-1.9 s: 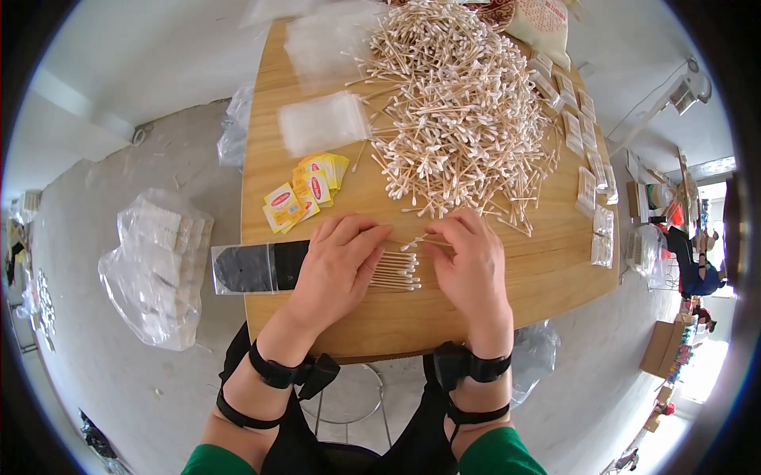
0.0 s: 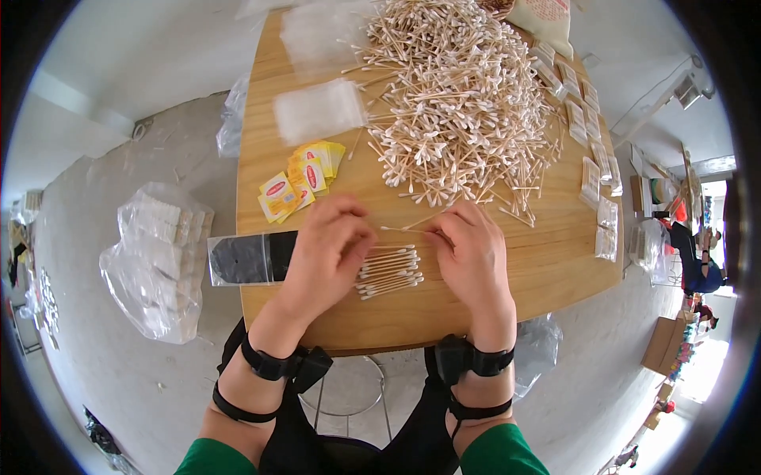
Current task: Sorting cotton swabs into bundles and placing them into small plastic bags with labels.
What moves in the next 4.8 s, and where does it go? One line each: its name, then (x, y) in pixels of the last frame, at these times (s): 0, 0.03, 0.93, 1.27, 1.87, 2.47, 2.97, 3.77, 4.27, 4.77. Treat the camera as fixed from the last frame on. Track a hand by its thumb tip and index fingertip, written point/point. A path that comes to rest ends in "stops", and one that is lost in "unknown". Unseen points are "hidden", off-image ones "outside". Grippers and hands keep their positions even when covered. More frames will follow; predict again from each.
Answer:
cotton swab: (408, 230) (405, 231) (386, 246) hidden hidden hidden hidden hidden hidden hidden
left hand: (365, 242)/(368, 234) (364, 243)/(368, 234) (370, 233)/(360, 232) (367, 226)/(365, 233) (361, 223)/(364, 227) (373, 221)/(368, 224) (369, 233)/(381, 237) (354, 251)/(348, 199) (371, 295)/(374, 218) (398, 279)/(380, 209)
right hand: (432, 233)/(435, 231) (432, 233)/(434, 232) (411, 247)/(416, 249) (395, 247)/(400, 247) (420, 248)/(424, 248) (384, 365)/(388, 360) (446, 220)/(435, 223) (435, 237)/(396, 218) (472, 222)/(429, 209) (460, 226)/(421, 215)

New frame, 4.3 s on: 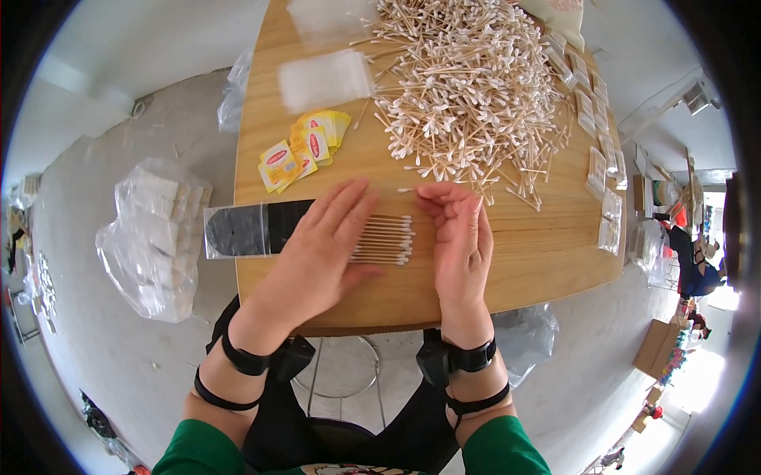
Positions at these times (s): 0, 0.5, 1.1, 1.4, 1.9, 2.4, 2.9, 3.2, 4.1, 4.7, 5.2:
cotton swab: hidden hidden hidden hidden hidden (473, 193) (383, 204) (380, 208) hidden hidden hidden
left hand: (371, 271)/(378, 191) (401, 255)/(385, 181) (271, 219)/(311, 161) (333, 192)/(349, 154) (369, 213)/(379, 173) (359, 205)/(372, 176) (347, 204)/(366, 167) (312, 195)/(357, 159) (383, 253)/(384, 194) (375, 248)/(384, 195) unknown
right hand: (480, 199)/(435, 185) (467, 203)/(427, 191) (421, 197)/(419, 184) (440, 197)/(442, 190) (473, 200)/(492, 194) (475, 209)/(484, 212) (409, 212)/(410, 208) (439, 193)/(422, 182) (427, 242)/(418, 260) (420, 245)/(418, 261) (419, 242)/(415, 252)

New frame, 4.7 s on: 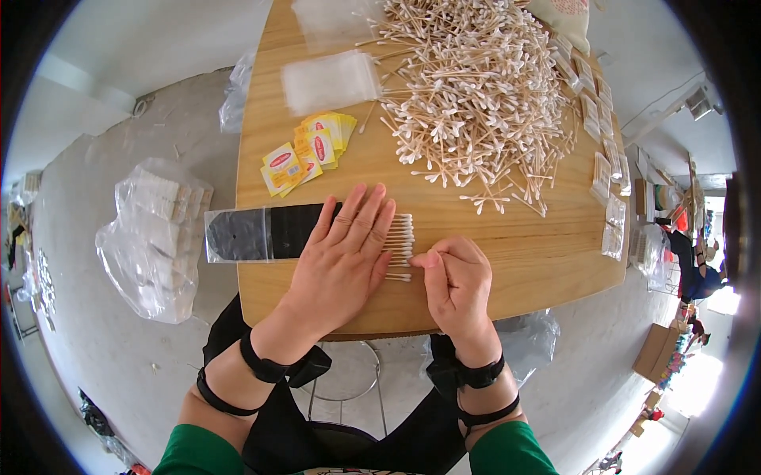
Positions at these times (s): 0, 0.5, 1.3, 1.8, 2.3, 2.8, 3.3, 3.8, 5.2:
row of cotton swabs: (396, 243) (396, 244) (395, 246) (396, 247) (397, 249) (397, 241) (338, 232) (298, 231) (263, 234)
black plastic card: (266, 234) (266, 234) (266, 234) (266, 234) (266, 234) (266, 234) (285, 231) (272, 233) (260, 235)
small clear plastic bag: (238, 236) (238, 236) (238, 236) (238, 236) (238, 236) (238, 236) (215, 230) (214, 226) hidden
right hand: (425, 252)/(423, 267) (424, 248)/(420, 258) (425, 239)/(418, 242) (427, 233)/(419, 234) (417, 233)/(414, 228) (400, 267)/(409, 218) (364, 252)/(365, 201) (327, 248)/(320, 199) (293, 252)/(294, 194)

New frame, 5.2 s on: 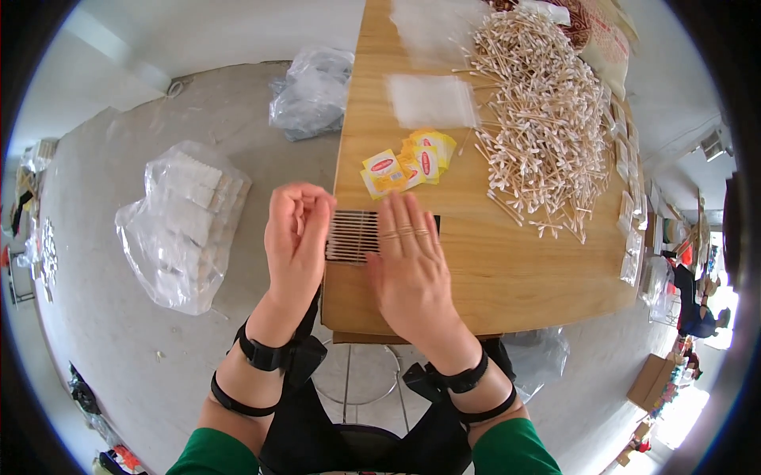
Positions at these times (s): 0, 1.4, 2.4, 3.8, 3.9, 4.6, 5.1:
black plastic card: (369, 237) (390, 239) (371, 239) (359, 238) stops
yellow paper label: (384, 170) (382, 173) (393, 225) (374, 235) (373, 233) (372, 236) (369, 238)
left hand: (332, 208)/(329, 197) (379, 185)/(367, 163) (323, 174)/(358, 158) stops
right hand: (375, 256)/(388, 201) (403, 250)/(431, 197) (407, 237)/(397, 229) (391, 239)/(396, 224) (393, 235)/(398, 220) (387, 238)/(395, 225) (385, 240)/(392, 228)

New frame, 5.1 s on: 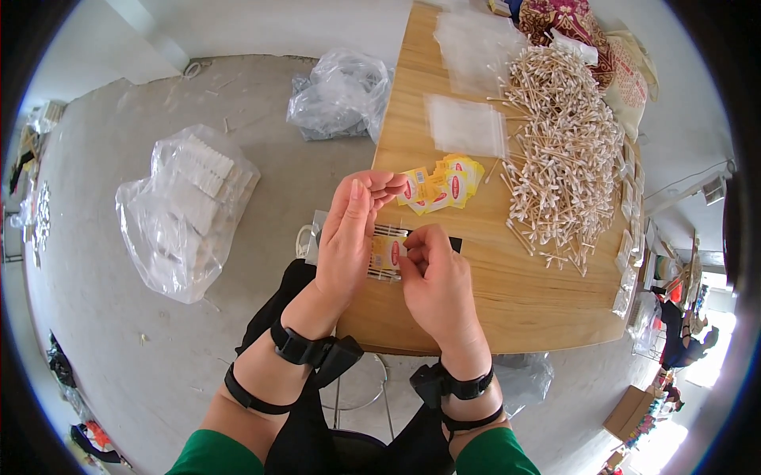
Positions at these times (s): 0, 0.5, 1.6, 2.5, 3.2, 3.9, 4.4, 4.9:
small clear plastic bag: (316, 232) (337, 238) hidden hidden (331, 233) (336, 238) (347, 244) (353, 242)
left hand: (352, 184)/(390, 173) (299, 177)/(344, 159) (288, 181)/(345, 171) (296, 189)/(349, 171) (357, 250)/(338, 208) (344, 206)/(338, 197) (348, 196)/(344, 199) (349, 196)/(343, 197)
right hand: (403, 255)/(413, 244) (401, 259)/(411, 246) (408, 251)/(416, 227) (362, 293)/(400, 230) (363, 292)/(401, 230) unknown

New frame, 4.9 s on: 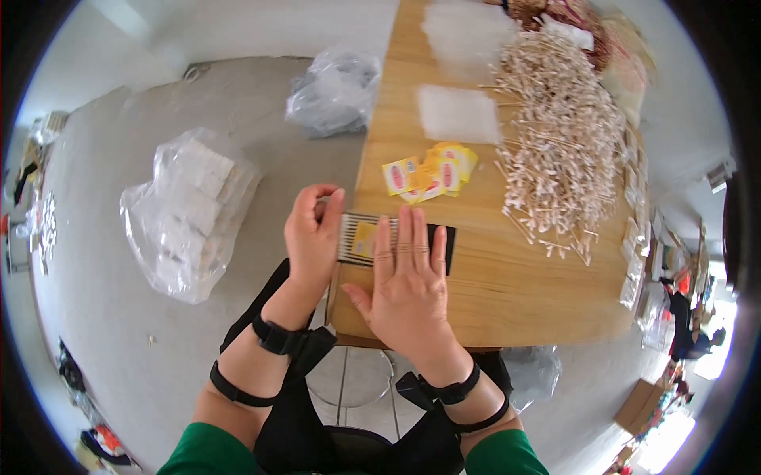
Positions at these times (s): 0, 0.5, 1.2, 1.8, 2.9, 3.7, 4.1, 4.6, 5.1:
row of cotton swabs: (359, 240) (376, 243) stops
black plastic card: (372, 241) (409, 247) stops
small bunch of cotton swabs: hidden hidden (503, 260) (514, 279) stops
cotton swab: hidden hidden (548, 244) (519, 254) (503, 275) hidden hidden hidden hidden
cotton swab: hidden hidden hidden hidden hidden (520, 252) (518, 254) (498, 259) hidden
left hand: (338, 192)/(333, 193) (352, 200)/(349, 185) (468, 259)/(480, 240) (484, 268)/(488, 260) (495, 244)/(494, 239) (492, 251)/(487, 249) (495, 262)/(484, 260) (490, 259)/(491, 250) (484, 264)/(486, 258)
right hand: (345, 285)/(384, 218) (479, 244)/(492, 231) (538, 251)/(545, 241) (524, 264)/(529, 264) (522, 270)/(526, 271) (533, 273)/(536, 269) (530, 256)/(535, 253) (510, 264)/(518, 260) (526, 275)/(535, 271)

